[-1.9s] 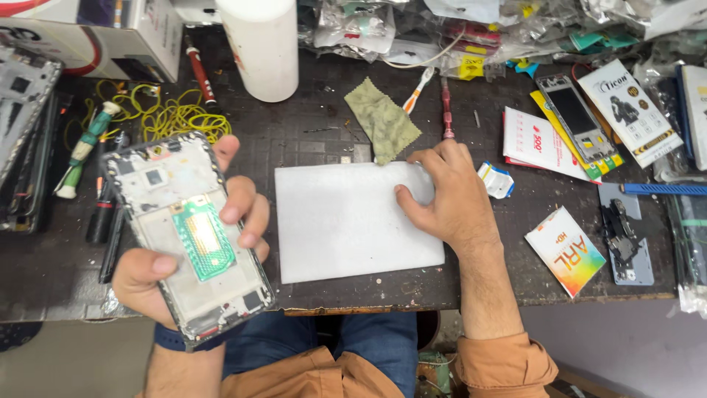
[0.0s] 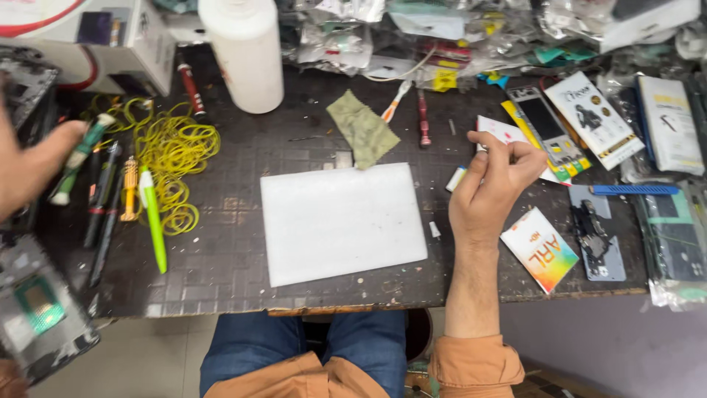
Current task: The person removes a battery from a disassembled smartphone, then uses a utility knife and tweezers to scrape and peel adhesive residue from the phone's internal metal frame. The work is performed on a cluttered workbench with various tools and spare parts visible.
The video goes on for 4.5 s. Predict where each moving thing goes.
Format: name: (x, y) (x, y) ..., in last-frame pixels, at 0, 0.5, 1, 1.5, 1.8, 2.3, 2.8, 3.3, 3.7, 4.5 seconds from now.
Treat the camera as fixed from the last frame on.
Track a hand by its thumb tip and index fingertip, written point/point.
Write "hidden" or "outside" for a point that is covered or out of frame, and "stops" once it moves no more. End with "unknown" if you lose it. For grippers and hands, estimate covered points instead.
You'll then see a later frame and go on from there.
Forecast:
grey phone frame with cutouts: (24, 91) (77, 114) (166, 153) (336, 228) (347, 242) (320, 244) (324, 246) (326, 245) (326, 244) (331, 251)
white foam pad: (344, 223) (344, 223) (344, 223) (351, 238) stops
right hand: (480, 154)/(475, 136) (469, 153)/(454, 143) (456, 166)/(455, 146) (363, 288)/(383, 249) (366, 298)/(383, 253) (362, 290)/(382, 255) (367, 289)/(385, 255) (363, 289)/(385, 260) (364, 287)/(384, 256) (373, 289)/(380, 257)

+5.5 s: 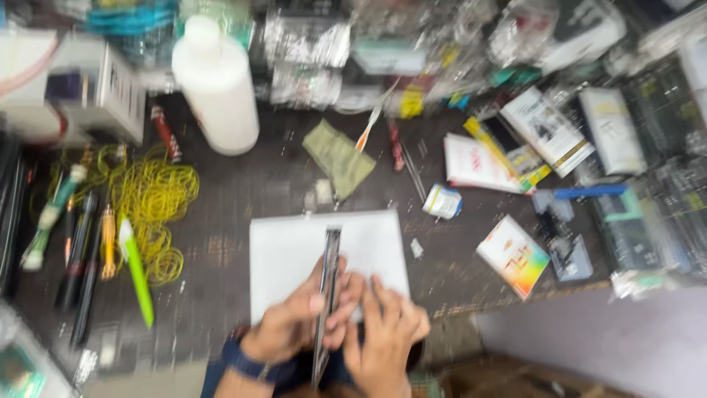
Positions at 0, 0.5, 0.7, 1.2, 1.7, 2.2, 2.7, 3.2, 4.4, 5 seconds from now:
grey phone frame with cutouts: (326, 304) (331, 288) (331, 285) (333, 294) (331, 304) (345, 277) stops
left hand: (316, 299)/(348, 264) (323, 312)/(348, 276) (320, 311)/(345, 276) (320, 314)/(348, 276) (327, 296)/(358, 268) (354, 282)/(350, 245) (359, 280)/(351, 274) (359, 282)/(340, 281) (362, 288)/(354, 273) (362, 288)/(353, 263)
right hand: (348, 321)/(366, 288) (359, 304)/(362, 291) (361, 303)/(362, 288) (349, 315)/(367, 286) (351, 320)/(369, 281) (395, 316)/(382, 292) (372, 293)/(379, 275) (368, 292)/(374, 276) (368, 296)/(378, 281) (367, 297)/(377, 283)

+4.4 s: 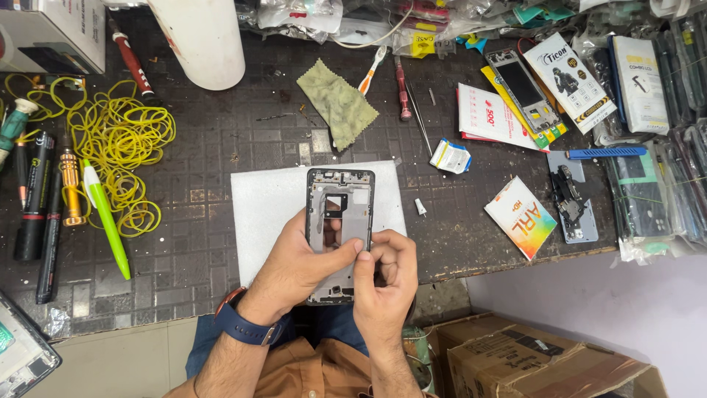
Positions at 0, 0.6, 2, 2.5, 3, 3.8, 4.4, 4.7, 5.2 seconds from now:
grey phone frame with cutouts: (339, 235) (337, 236) (319, 226) (317, 225) (338, 212) (336, 213) (333, 219) (334, 226) (333, 217)
left hand: (358, 244)/(349, 227) (358, 244)/(348, 217) (334, 224)/(337, 195) (284, 208)/(335, 193) (333, 230)/(322, 199) (327, 222)/(330, 211) (328, 227)/(324, 204) (312, 223)/(301, 196) (290, 230)/(267, 203)
right hand: (364, 252)/(375, 237) (363, 253)/(374, 239) (345, 262)/(356, 233) (304, 302)/(351, 227) (366, 249)/(389, 224) (364, 253)/(369, 238) (376, 251)/(377, 230) (388, 242)/(382, 224) (386, 235)/(380, 217)

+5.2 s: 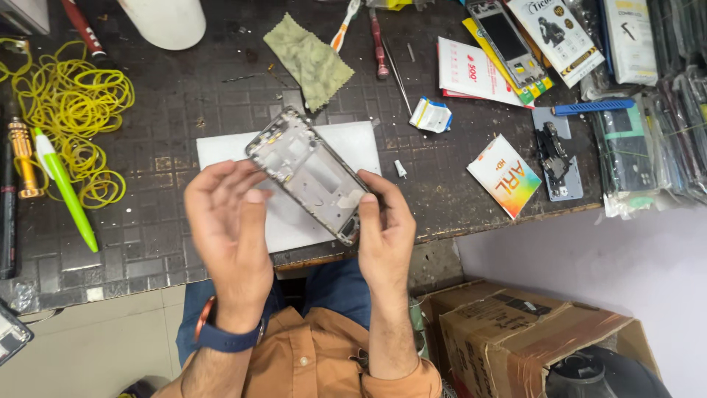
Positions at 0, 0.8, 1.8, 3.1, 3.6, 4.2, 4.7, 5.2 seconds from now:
grey phone frame with cutouts: (309, 177) (309, 207) (305, 205) stops
blue utility knife: (593, 106) (593, 106) (593, 106) (612, 71) (614, 92) (442, 170) (399, 203) (372, 233)
white foam pad: (292, 188) (292, 188) (313, 204) stops
small white nozzle cap: (400, 169) (400, 169) (420, 161) (450, 140) stops
left hand: (256, 191)/(229, 164) (242, 190)/(225, 165) (271, 174)/(260, 146) (258, 161)/(269, 157) (254, 163)/(267, 160) stops
right hand: (366, 194)/(361, 175) (316, 253)/(345, 184) (420, 165)/(426, 161) (635, 83)/(629, 73) (644, 99)/(631, 99) (448, 184)/(442, 169) (412, 211)/(407, 202) (376, 238)/(380, 228)

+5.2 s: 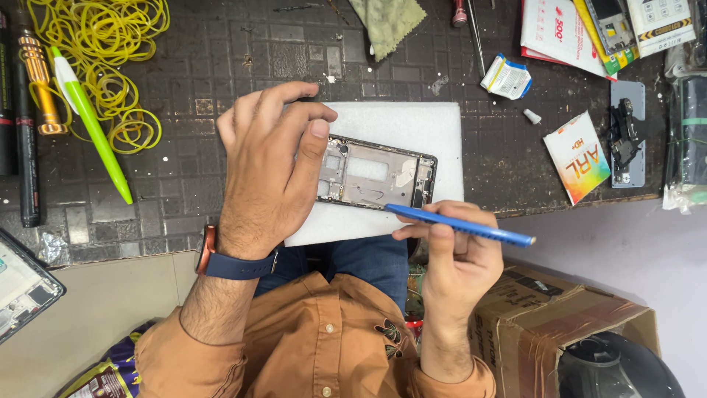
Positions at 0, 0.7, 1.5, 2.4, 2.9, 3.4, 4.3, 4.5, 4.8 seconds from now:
blue utility knife: (460, 224) (427, 218) (422, 228) (421, 225) (396, 265) (359, 285) (372, 250) (378, 253) (340, 303)
left hand: (323, 123)/(328, 119) (326, 125)/(329, 119) (341, 143)/(328, 126) (343, 150)/(330, 134) (343, 152)/(330, 138) (342, 151)/(327, 137) (329, 159)/(316, 143) stops
right hand: (441, 222)/(444, 211) (411, 220)/(414, 207) (404, 227)/(412, 215) (406, 227)/(413, 213) (375, 256)/(391, 241) (342, 267)/(355, 270) (375, 226)/(369, 215) (377, 229)/(376, 218) (348, 259)/(354, 245)

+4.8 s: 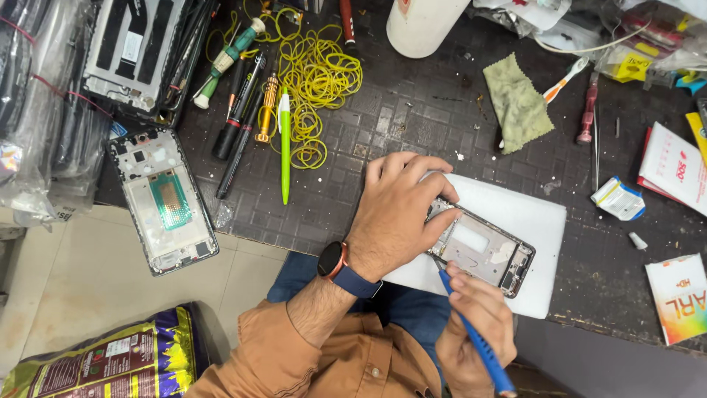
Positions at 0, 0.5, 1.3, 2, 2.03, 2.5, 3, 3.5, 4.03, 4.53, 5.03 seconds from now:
blue utility knife: (476, 334) (422, 337) (408, 324) (413, 325) (413, 326) (415, 326) (416, 324) (557, 319) (553, 313) (550, 320) (552, 318)
right hand: (451, 303)/(458, 293) (413, 307)/(419, 309) (401, 308)/(402, 311) (398, 303)/(395, 305) (398, 303)/(395, 305) (398, 303)/(396, 307) (400, 302)/(397, 306) (529, 306)/(536, 297) (520, 300)/(528, 293) stops

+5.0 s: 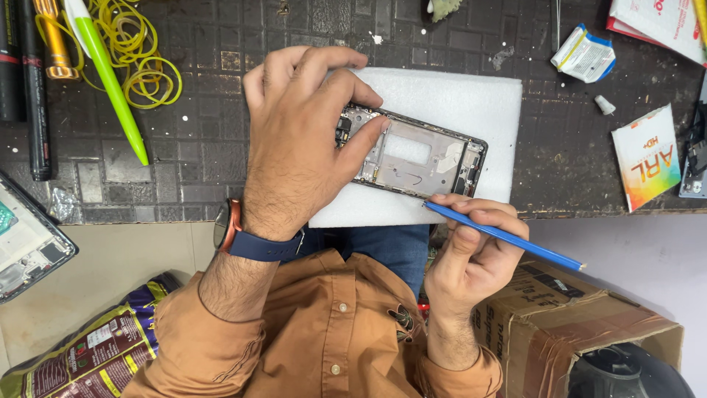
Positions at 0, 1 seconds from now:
blue utility knife: (504, 235) (469, 272)
right hand: (466, 228)/(478, 215) (428, 234)/(439, 228)

